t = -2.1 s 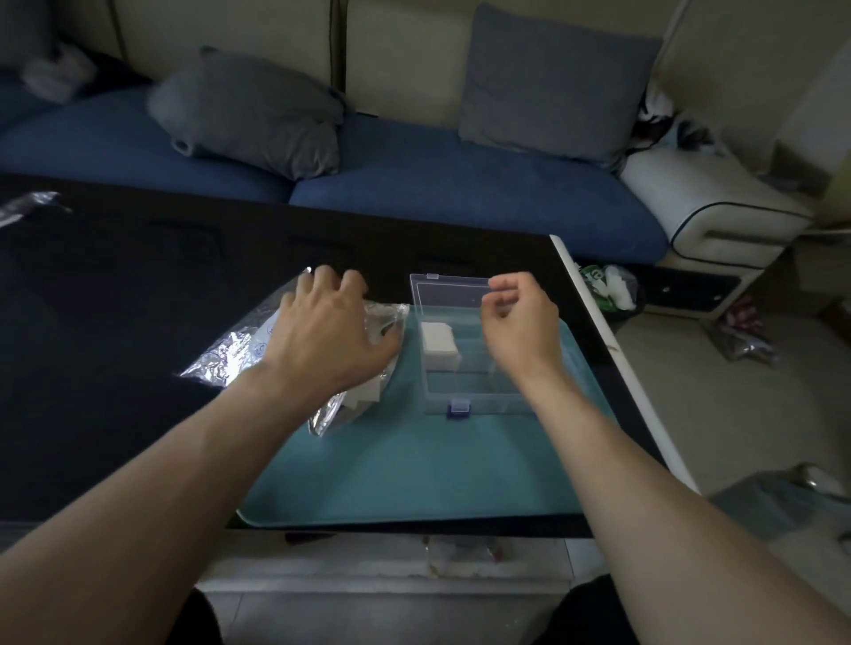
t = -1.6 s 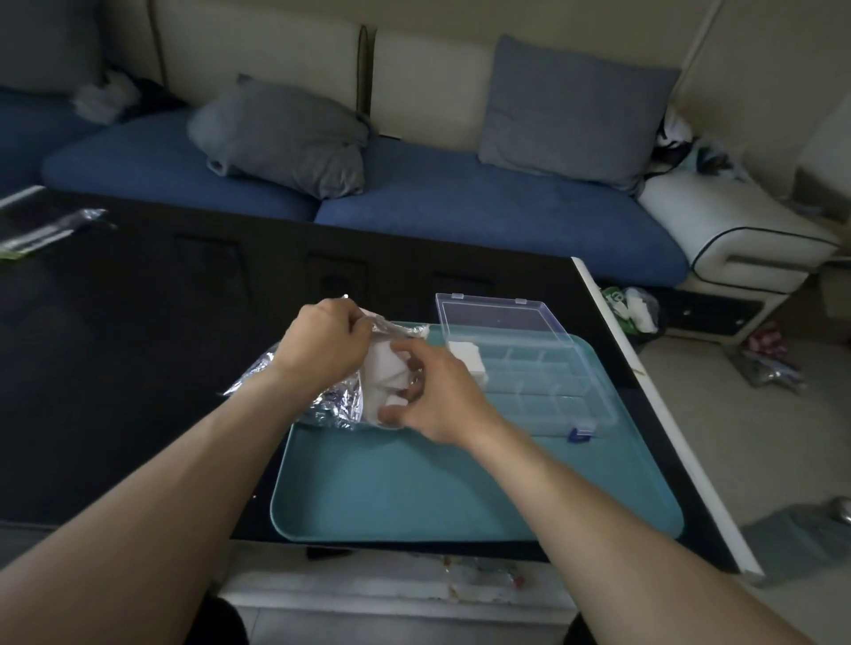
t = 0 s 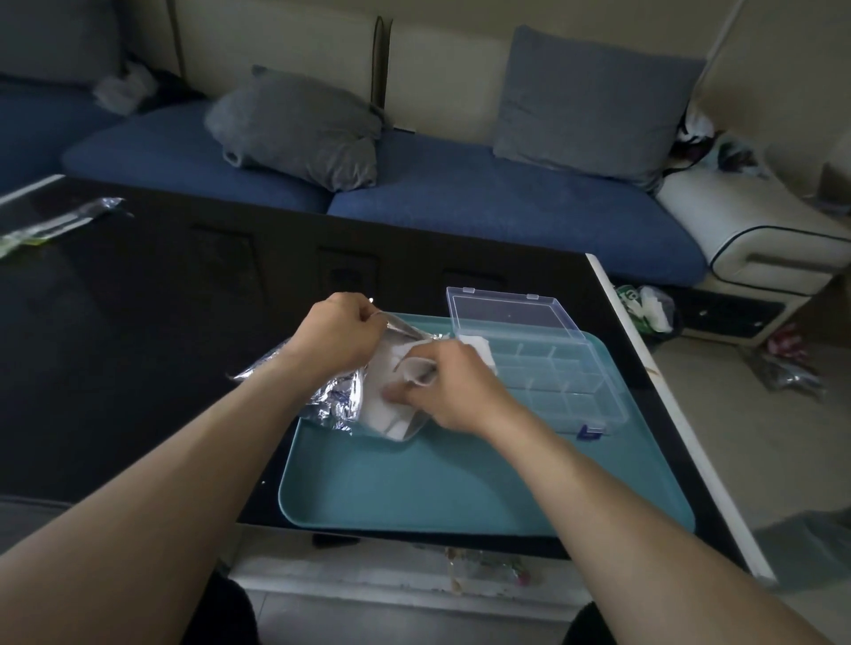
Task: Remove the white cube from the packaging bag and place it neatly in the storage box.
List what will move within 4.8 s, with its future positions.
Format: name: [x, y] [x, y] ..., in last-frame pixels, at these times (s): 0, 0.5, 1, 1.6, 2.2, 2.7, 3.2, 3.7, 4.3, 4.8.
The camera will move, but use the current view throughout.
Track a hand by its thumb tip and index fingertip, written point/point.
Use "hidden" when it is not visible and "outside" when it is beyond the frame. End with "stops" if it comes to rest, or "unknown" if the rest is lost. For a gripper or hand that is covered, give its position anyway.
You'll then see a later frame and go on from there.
silver foil packaging bag: [326, 390] [334, 384] [333, 358] stops
stack of white square pads: [415, 370] [484, 358] [483, 371] [491, 344] [486, 343] [481, 348] [486, 347] [506, 382] [494, 351] [492, 355]
left hand: [379, 316]/[380, 326] [430, 334]/[421, 302] [500, 384]/[515, 385] [483, 357]/[493, 354] [451, 330]/[472, 337] [468, 323]/[496, 334] [456, 321]/[483, 331] [484, 347]/[497, 357] [482, 328]/[519, 346] [495, 379]/[525, 359]
right hand: [385, 389]/[406, 389] [477, 357]/[493, 363] [490, 367]/[491, 368] [496, 334]/[505, 354] [512, 336]/[518, 342] [485, 346]/[511, 347] [501, 363]/[526, 367] [525, 404]/[547, 394] [510, 340]/[524, 346] [508, 340]/[512, 336]

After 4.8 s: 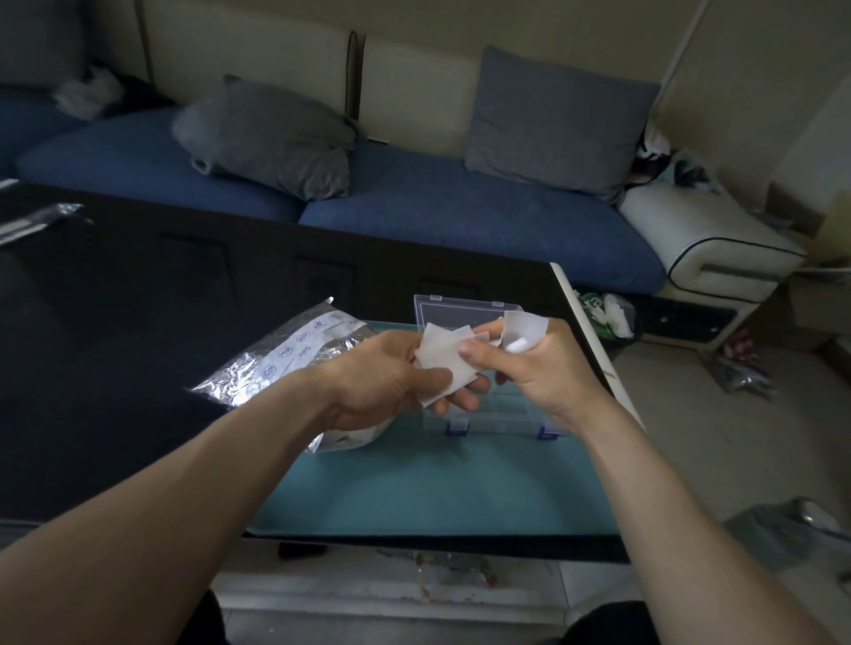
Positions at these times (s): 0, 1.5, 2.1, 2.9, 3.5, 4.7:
stack of white square pads: [448, 359] [451, 330] [455, 347] [446, 381] [451, 376] [433, 370]
left hand: [451, 382]/[479, 362] [433, 318]/[446, 339] [434, 317]/[459, 358] [443, 351]/[473, 392] [429, 382]/[453, 383] [418, 350]/[436, 370]
right hand: [464, 345]/[468, 340] [480, 327]/[487, 338] [465, 343]/[475, 352] [456, 365]/[476, 377] [478, 386]/[476, 356] [494, 333]/[486, 343]

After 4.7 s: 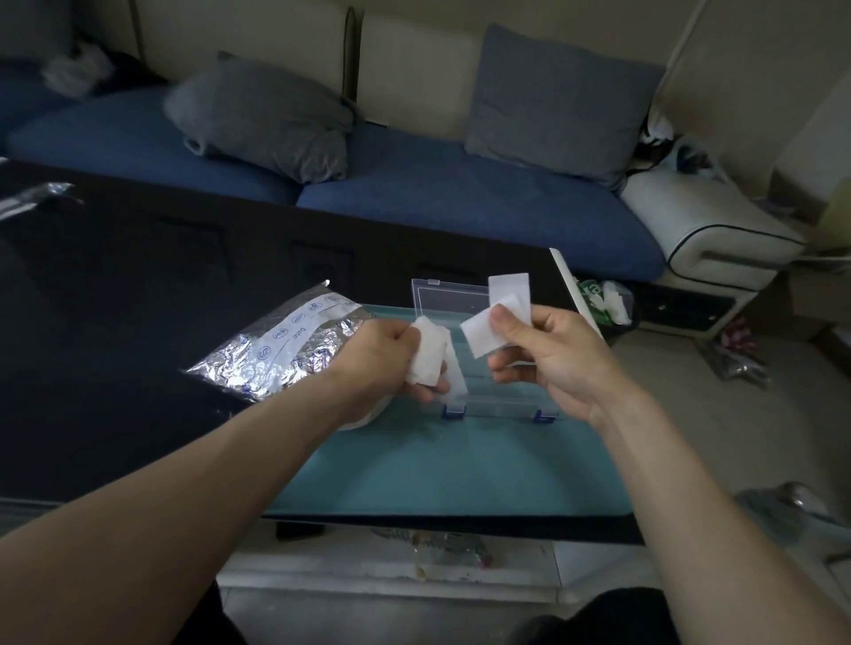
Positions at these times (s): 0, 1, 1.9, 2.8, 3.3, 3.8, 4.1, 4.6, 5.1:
stack of white square pads: [429, 352] [454, 362] [424, 348] [423, 343] [428, 376] [440, 355] [444, 357] [436, 367] [433, 375]
left hand: [415, 332]/[432, 352] [444, 363]/[455, 380] [453, 321]/[457, 324] [425, 306]/[446, 326] [457, 342]/[468, 349] [482, 358]/[485, 348] [486, 366]/[489, 358] [473, 364]/[481, 355] [469, 395]/[477, 379]
right hand: [491, 315]/[483, 325] [471, 318]/[470, 324] [480, 304]/[467, 302] [440, 329]/[455, 326] [403, 416]/[424, 300] [417, 405]/[431, 329] [418, 402]/[435, 349] [409, 410]/[413, 320] [411, 428]/[417, 361]

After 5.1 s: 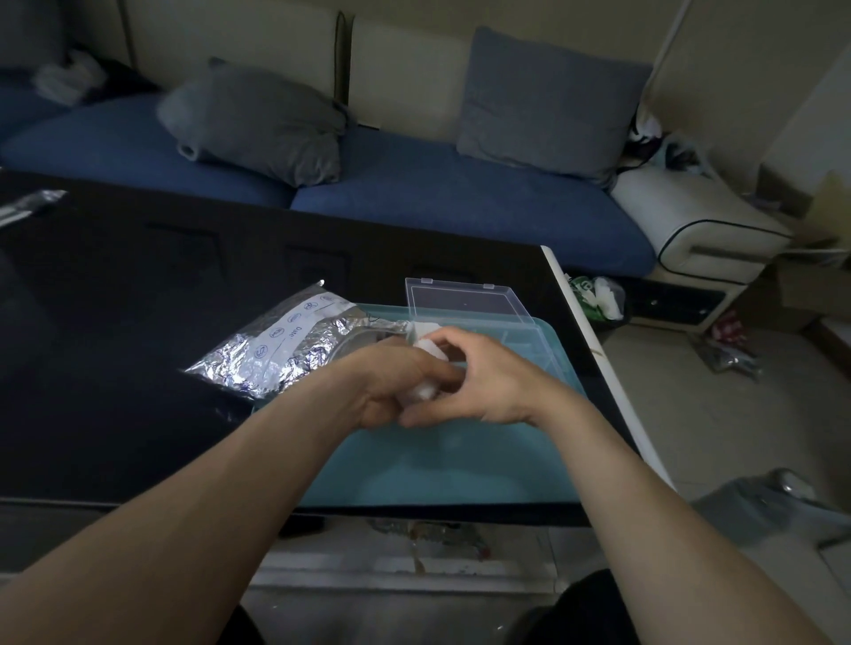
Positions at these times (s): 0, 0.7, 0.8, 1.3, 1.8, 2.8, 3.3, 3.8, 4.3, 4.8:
silver foil packaging bag: [289, 347] [289, 347] [289, 347] [289, 347] [289, 347] [293, 371] stops
stack of white square pads: [425, 368] [506, 317] [500, 315] [460, 341] [456, 344] stops
stack of white square pads: hidden hidden hidden hidden hidden hidden [358, 343] [355, 342] [349, 332] [390, 320]
left hand: [461, 387]/[468, 372] [438, 358]/[438, 344] [437, 358]/[439, 343] [441, 383]/[429, 379] [443, 388]/[432, 382] [334, 307]/[332, 313] [344, 304]/[340, 321] [350, 306]/[345, 327] [336, 301]/[337, 316] [328, 295]/[326, 301]
right hand: [404, 420]/[410, 356] [515, 317]/[517, 309] [513, 308]/[510, 296] [467, 330]/[476, 325] [470, 338]/[468, 336] [337, 392]/[364, 335] [348, 354]/[350, 318] [344, 338]/[343, 333] [343, 347]/[334, 339] [391, 336]/[399, 325]

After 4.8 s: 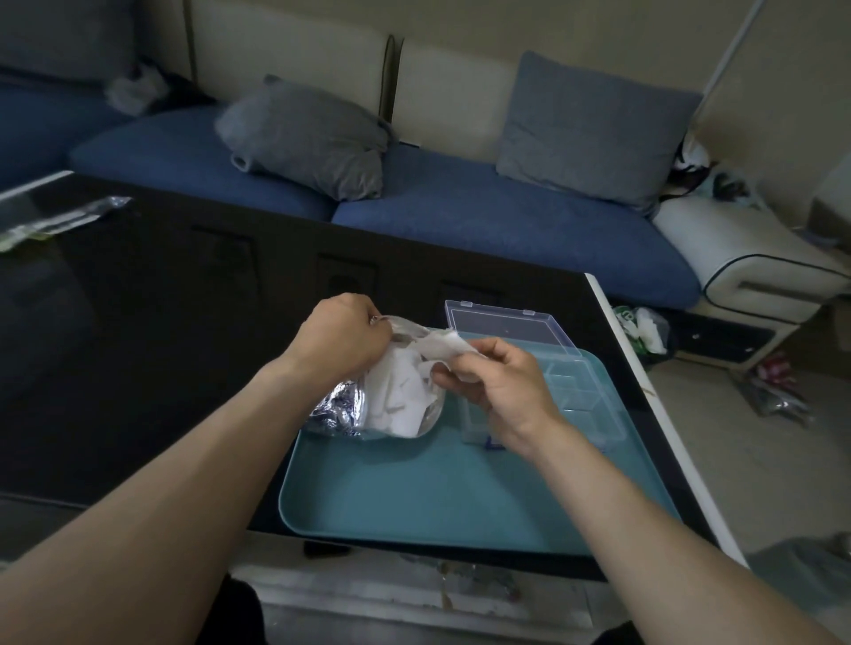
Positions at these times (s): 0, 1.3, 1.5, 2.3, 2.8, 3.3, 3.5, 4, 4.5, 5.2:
silver foil packaging bag: [346, 395] [342, 373] stops
stack of white square pads: [445, 348] [502, 320] [500, 325] [489, 328] [474, 338] [450, 333] [476, 356] [474, 369] [481, 374] [454, 414]
single white square pad: hidden hidden hidden hidden hidden [499, 350] [419, 534] stops
left hand: [384, 318]/[380, 324] [480, 325]/[479, 329] [492, 332]/[496, 336] [476, 327]/[482, 331] [505, 338]/[521, 344] [483, 324]/[495, 330] [498, 330]/[520, 354] [511, 352]/[524, 376] [530, 364]/[538, 361] [486, 399]/[480, 407]
right hand: [446, 365]/[454, 354] [509, 333]/[513, 327] [514, 331]/[518, 331] [511, 342]/[532, 334] [506, 337]/[499, 330] [543, 327]/[545, 323] [504, 351]/[502, 344] [495, 371]/[494, 308] [459, 418]/[473, 330] [480, 531]/[491, 485]

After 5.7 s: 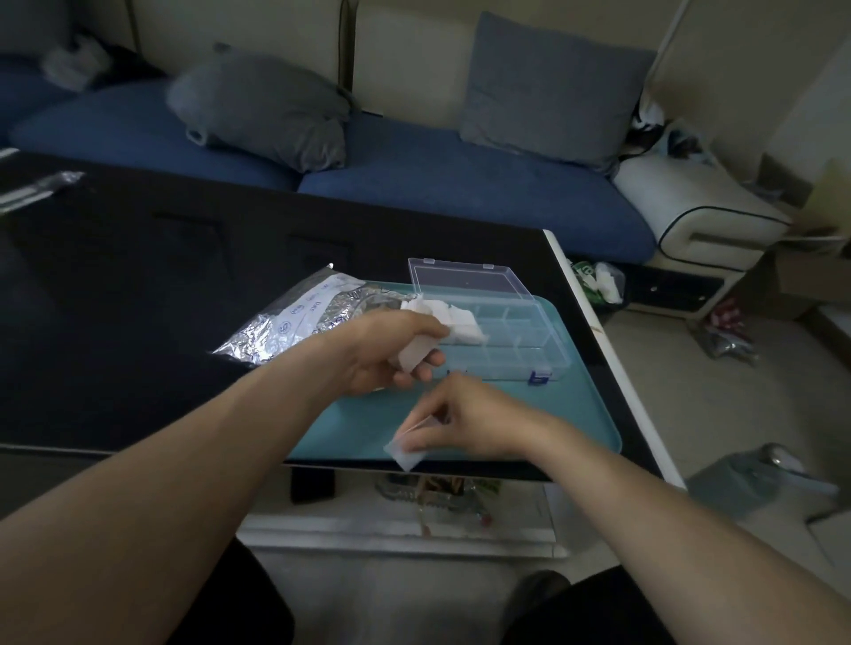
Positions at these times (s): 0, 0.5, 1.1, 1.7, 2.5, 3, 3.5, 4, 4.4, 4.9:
silver foil packaging bag: [306, 319] [306, 319] [306, 319] [306, 319] [306, 319] [306, 319] [306, 319] [306, 319] [306, 319] [320, 344]
stack of white square pads: [418, 350] [457, 365] [473, 342] [457, 347] [445, 365] [474, 303] [466, 313] [460, 318] [463, 320] hidden
single white square pad: [411, 446] [458, 376] hidden hidden hidden hidden hidden hidden hidden hidden
left hand: [443, 330]/[439, 340] [494, 321]/[498, 385] [521, 344]/[528, 346] [499, 355]/[503, 347] [475, 368]/[451, 313] [473, 355]/[457, 269] [451, 374]/[447, 349] [454, 376]/[448, 353] [427, 294]/[428, 300] [363, 284]/[352, 277]
right hand: [402, 443]/[399, 437] [454, 394]/[475, 314] [455, 381]/[464, 307] [454, 380]/[440, 311] [463, 384]/[445, 337] [479, 310]/[481, 297] [474, 305]/[485, 291] [452, 316]/[448, 314] [469, 306]/[458, 306] [429, 286]/[413, 272]

